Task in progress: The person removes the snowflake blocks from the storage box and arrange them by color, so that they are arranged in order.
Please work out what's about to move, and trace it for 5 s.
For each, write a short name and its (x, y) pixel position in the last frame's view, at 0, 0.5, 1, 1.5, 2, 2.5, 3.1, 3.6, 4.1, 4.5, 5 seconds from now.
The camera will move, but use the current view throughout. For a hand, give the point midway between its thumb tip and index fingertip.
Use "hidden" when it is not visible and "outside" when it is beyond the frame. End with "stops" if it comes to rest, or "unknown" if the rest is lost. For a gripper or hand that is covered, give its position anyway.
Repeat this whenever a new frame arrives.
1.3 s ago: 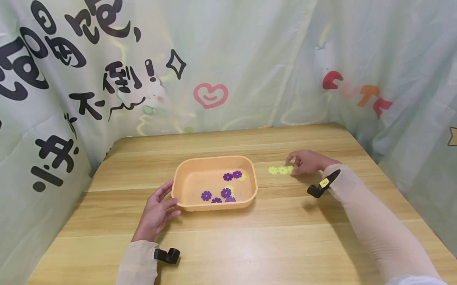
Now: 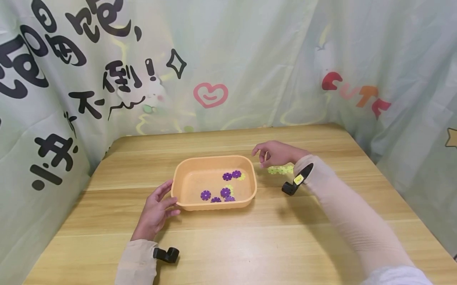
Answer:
yellow snowflake block: (229, 188) (229, 188) (229, 188) (229, 188) (229, 188) (229, 188) (225, 186) (219, 184) (219, 184) (221, 182) (222, 175)
right hand: (260, 162) (249, 165) (241, 170) (234, 176) (232, 182) (231, 187) (230, 186) (223, 184) (224, 186) (225, 184) (223, 180)

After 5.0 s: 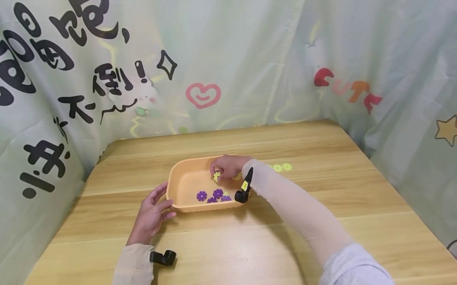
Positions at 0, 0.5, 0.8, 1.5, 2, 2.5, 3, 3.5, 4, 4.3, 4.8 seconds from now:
yellow snowflake block: (216, 176) (222, 172) (226, 169) (241, 158) (261, 158) (279, 160) (293, 158) (295, 162) (296, 164) stops
right hand: (218, 181) (223, 175) (228, 171) (245, 159) (265, 158) (284, 160) (298, 159) (300, 162) stops

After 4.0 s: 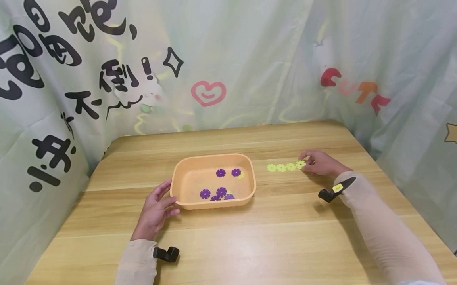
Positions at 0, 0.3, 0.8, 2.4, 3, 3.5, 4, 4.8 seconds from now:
yellow snowflake block: (241, 174) (241, 174) (241, 174) (241, 174) (241, 174) (241, 174) (234, 177) (222, 181)
purple snowflake block: (236, 172) (236, 172) (236, 172) (236, 172) (236, 172) hidden hidden (220, 173)
right hand: (305, 165) (305, 165) (305, 165) (250, 154) (233, 167) (229, 176) (217, 178) (225, 178)

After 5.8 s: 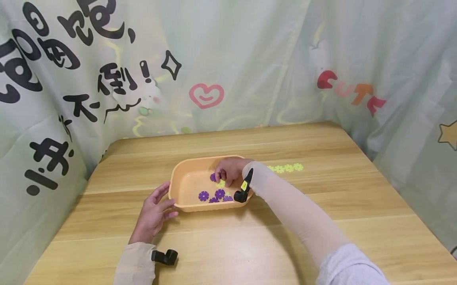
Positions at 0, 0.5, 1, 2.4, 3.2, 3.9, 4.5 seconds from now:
yellow snowflake block: (221, 184) (221, 184) (222, 180) (229, 166) (249, 156) (266, 153) (277, 153)
right hand: (225, 186) (226, 186) (226, 183) (232, 169) (252, 159) (270, 156) (281, 155)

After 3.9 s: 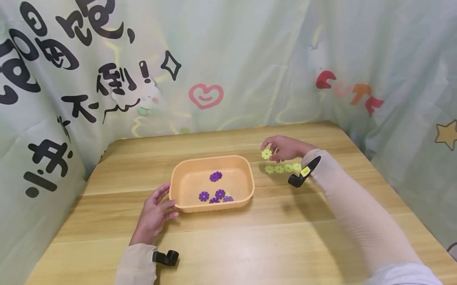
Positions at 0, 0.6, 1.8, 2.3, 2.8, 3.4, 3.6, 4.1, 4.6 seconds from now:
yellow snowflake block: (266, 154) (277, 153) (302, 160) (306, 163) stops
right hand: (270, 156) (281, 155) (306, 162) (310, 164) (311, 166) (311, 167) (310, 166) (295, 159) (277, 157)

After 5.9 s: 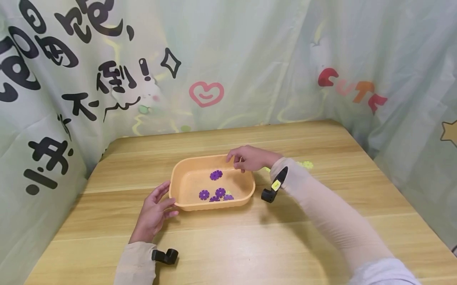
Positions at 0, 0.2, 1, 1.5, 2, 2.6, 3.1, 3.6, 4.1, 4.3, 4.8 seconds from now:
yellow snowflake block: (228, 194) (228, 194) (227, 187) (227, 182) (227, 181) (226, 180) (226, 179) (227, 177) (229, 171) (232, 167) (240, 159)
purple snowflake block: (220, 192) (220, 192) (220, 192) (220, 182) stops
right hand: (234, 166) (229, 170) (224, 184) (224, 175) (227, 175) (229, 182) (231, 182) (229, 179) (230, 174) (233, 171) (241, 164)

